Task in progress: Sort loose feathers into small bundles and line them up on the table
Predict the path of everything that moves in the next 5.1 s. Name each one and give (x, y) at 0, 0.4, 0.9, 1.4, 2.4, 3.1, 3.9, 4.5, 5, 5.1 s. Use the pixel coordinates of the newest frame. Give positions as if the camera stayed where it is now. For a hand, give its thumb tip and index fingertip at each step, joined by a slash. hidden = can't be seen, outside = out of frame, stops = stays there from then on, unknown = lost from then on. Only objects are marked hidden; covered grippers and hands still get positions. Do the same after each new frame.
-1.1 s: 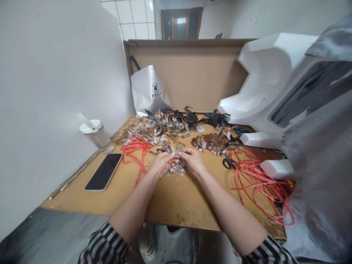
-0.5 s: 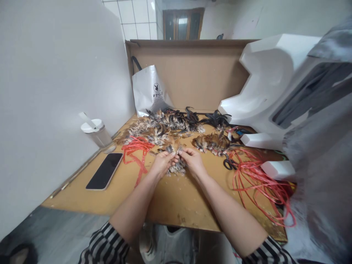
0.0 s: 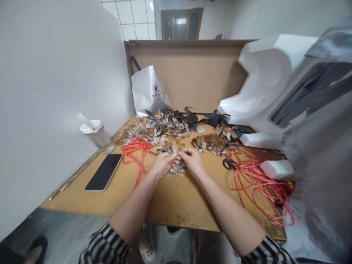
left hand: (177, 155)/(178, 157) (178, 156)/(179, 157) (176, 154)/(177, 157) (176, 154)/(178, 157) (179, 158)/(180, 162) (181, 162)/(180, 167) (181, 161)/(182, 166) (175, 155)/(177, 154) (178, 156)/(180, 159) (178, 156)/(180, 158)
right hand: (179, 153)/(181, 154) (179, 152)/(180, 154) (178, 153)/(181, 155) (178, 153)/(180, 155) (181, 157)/(182, 158) (179, 161)/(179, 160) (178, 158)/(180, 158) (176, 158)/(178, 154) (180, 157)/(182, 156) (180, 157)/(181, 155)

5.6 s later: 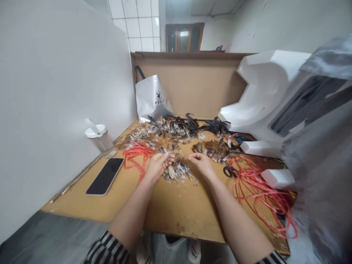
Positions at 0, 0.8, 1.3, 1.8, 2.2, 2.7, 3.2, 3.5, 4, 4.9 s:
small bundle of brown feathers: (164, 147) (167, 149) (176, 153) (177, 153) (176, 153) (175, 153) (178, 153) (179, 153) (179, 153) (181, 156)
left hand: (169, 154)/(172, 155) (172, 156)/(174, 156) (178, 161)/(181, 162) (180, 163)/(182, 164) (179, 163)/(180, 164) (178, 161)/(179, 164) (179, 162)/(181, 165) (180, 163)/(181, 166) (181, 163)/(181, 168) (182, 166)/(183, 171)
right hand: (188, 158)/(189, 159) (189, 159)/(193, 161) (186, 155)/(188, 158) (185, 156)/(187, 159) (183, 156)/(186, 160) (184, 157)/(187, 161) (181, 160)/(184, 162) (181, 161)/(184, 161) (181, 161)/(185, 163) (181, 163)/(182, 165)

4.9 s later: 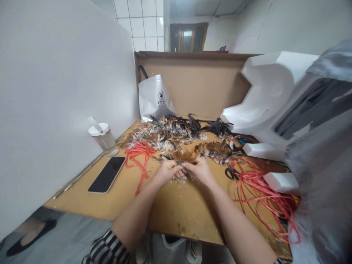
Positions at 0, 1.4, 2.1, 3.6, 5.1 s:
small bundle of brown feathers: (184, 157) (106, 166) (143, 164) (161, 167) (144, 163)
short red plastic string: hidden (138, 166) (157, 174) (167, 186) (140, 191)
left hand: (184, 166)/(185, 171) (120, 171)/(121, 168) (153, 173)/(154, 172) (167, 180)/(170, 179) (150, 175)/(153, 175)
right hand: (183, 164)/(184, 166) (146, 173)/(148, 175) (164, 184)/(166, 184) (171, 175)/(171, 177) (185, 168)/(186, 169)

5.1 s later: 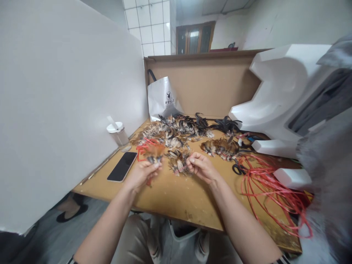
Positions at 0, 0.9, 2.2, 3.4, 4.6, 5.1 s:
small bundle of brown feathers: (154, 154) (177, 158) (187, 162) (176, 160) (180, 168) (179, 162)
short red plastic string: (151, 177) (180, 170) (186, 174) (175, 171) (178, 178) (178, 173)
left hand: (159, 165)/(161, 166) (181, 169)/(181, 171) (188, 173)/(186, 179) (177, 173)/(175, 176) (180, 181)/(179, 189) (178, 177)/(178, 176)
right hand: (191, 159)/(192, 160) (190, 160)/(189, 159) (185, 168)/(184, 168) (178, 170)/(178, 171) (180, 174)/(180, 176) (181, 173)/(181, 172)

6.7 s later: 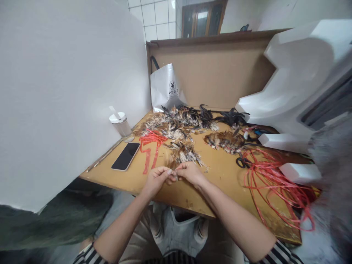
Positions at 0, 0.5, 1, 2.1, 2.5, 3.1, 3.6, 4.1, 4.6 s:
small bundle of brown feathers: (174, 166) (173, 168) (173, 168) (173, 171) (173, 170) (173, 170) (172, 169) (172, 171) (171, 173)
short red plastic string: (175, 173) (175, 176) (175, 176) (175, 180) (174, 180) (174, 181) (173, 180) (172, 179) (171, 178)
left hand: (171, 171)/(175, 174) (177, 177)/(175, 177) (177, 179)/(175, 180) (176, 181)/(173, 180) (175, 178)/(172, 178) (176, 179)/(173, 179) (175, 179)/(172, 177) (173, 180)/(171, 178) (169, 178)/(172, 177)
right hand: (175, 172)/(175, 173) (179, 174)/(179, 175) (177, 170)/(174, 171) (178, 178)/(174, 179) (177, 178)/(176, 180) (175, 179)/(176, 180) (174, 182)/(174, 182) (176, 177)/(173, 178) (174, 178)/(171, 178)

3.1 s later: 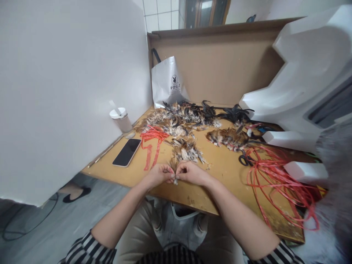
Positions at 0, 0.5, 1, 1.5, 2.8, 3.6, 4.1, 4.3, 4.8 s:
left hand: (178, 176)/(174, 176) (177, 176)/(174, 174) (175, 177)/(173, 175) (171, 175)/(174, 174) (170, 177)/(173, 177) (170, 178)/(174, 177) (166, 184)/(172, 180) (165, 184)/(171, 182) (165, 185)/(169, 185)

